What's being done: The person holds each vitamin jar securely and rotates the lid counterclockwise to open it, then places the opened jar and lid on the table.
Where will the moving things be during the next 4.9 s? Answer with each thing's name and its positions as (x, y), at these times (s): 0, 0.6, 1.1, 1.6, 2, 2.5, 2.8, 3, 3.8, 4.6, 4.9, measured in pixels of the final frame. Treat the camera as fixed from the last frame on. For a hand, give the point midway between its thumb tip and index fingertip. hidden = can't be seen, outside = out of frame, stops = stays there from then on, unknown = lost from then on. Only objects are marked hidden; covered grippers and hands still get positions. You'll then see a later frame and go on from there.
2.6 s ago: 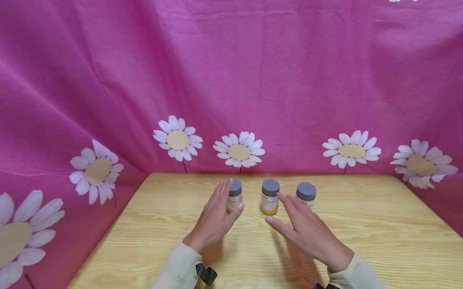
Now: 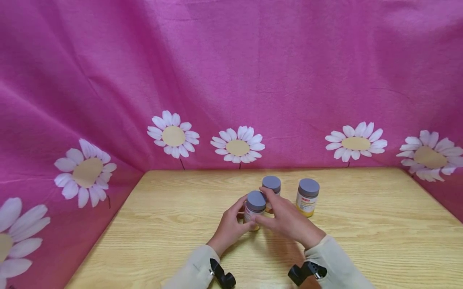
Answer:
vitamin jar with white and yellow label: (253, 216) (261, 218) (264, 222) (267, 225) stops
gray lid with orange inside: (256, 201) (269, 208) (273, 212) (280, 215) (285, 215) stops
left hand: (257, 204) (268, 211) (272, 214) (276, 217) stops
right hand: (257, 198) (263, 203) (267, 208) (274, 210) (280, 209) (278, 211) (278, 211) (279, 211) (275, 215) (281, 210) (280, 211)

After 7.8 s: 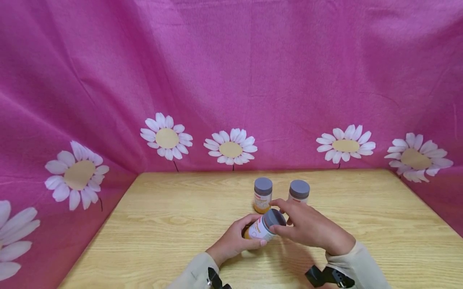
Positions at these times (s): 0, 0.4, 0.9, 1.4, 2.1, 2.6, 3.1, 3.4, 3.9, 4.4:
right hand: (270, 214) (274, 211) (272, 216) (272, 217) (273, 218) (272, 219) (275, 217) (275, 219) (272, 221) (276, 223)

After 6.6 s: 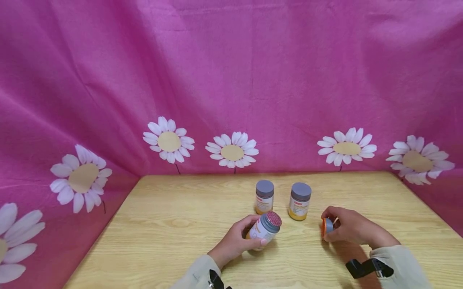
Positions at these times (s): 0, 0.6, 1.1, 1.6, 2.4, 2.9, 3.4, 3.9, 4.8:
vitamin jar with white and yellow label: (263, 229) (261, 226) (251, 220) (230, 207) (212, 197) stops
gray lid with orange inside: (327, 227) (331, 237) (331, 242) (331, 240) (330, 241) (330, 241) (337, 241) stops
left hand: (268, 223) (265, 220) (256, 212) (234, 200) (216, 192) (215, 191) (225, 190) (256, 195) (264, 197)
right hand: (322, 225) (328, 235) (327, 238) (325, 237) (326, 239) (323, 237) (310, 218) (272, 195) (263, 192)

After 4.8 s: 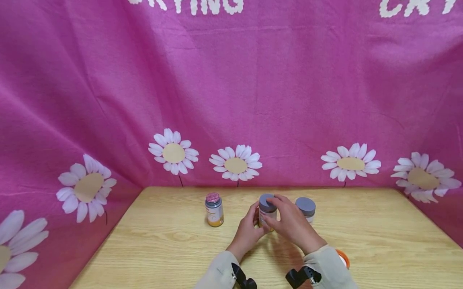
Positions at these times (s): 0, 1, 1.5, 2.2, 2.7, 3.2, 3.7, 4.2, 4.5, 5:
vitamin jar with white and yellow label: (267, 216) (266, 233) (266, 241) stops
gray jar lid: (268, 202) (267, 218) (270, 228) (272, 229) (271, 229) (270, 228) (271, 228) (271, 229) (272, 229) (274, 233)
left hand: (267, 210) (271, 222) (273, 231) (273, 231) (274, 232) (274, 230) (274, 231) (275, 232) stops
right hand: (267, 204) (269, 215) (267, 224) (272, 228) (271, 229) stops

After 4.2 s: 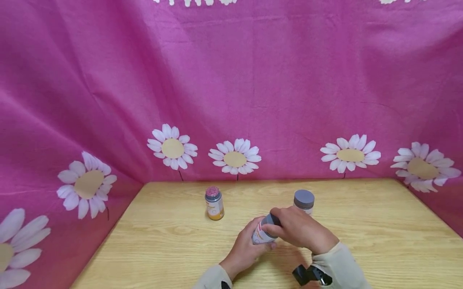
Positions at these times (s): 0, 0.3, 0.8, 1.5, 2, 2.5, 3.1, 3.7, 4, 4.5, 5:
gray jar lid: (271, 222) (271, 222) (274, 226) (274, 224) (276, 225) (277, 223) (278, 223) (278, 228) (279, 227) stops
right hand: (268, 222) (268, 223) (268, 225) (271, 217) (275, 220) (275, 220) (273, 219) (281, 220) stops

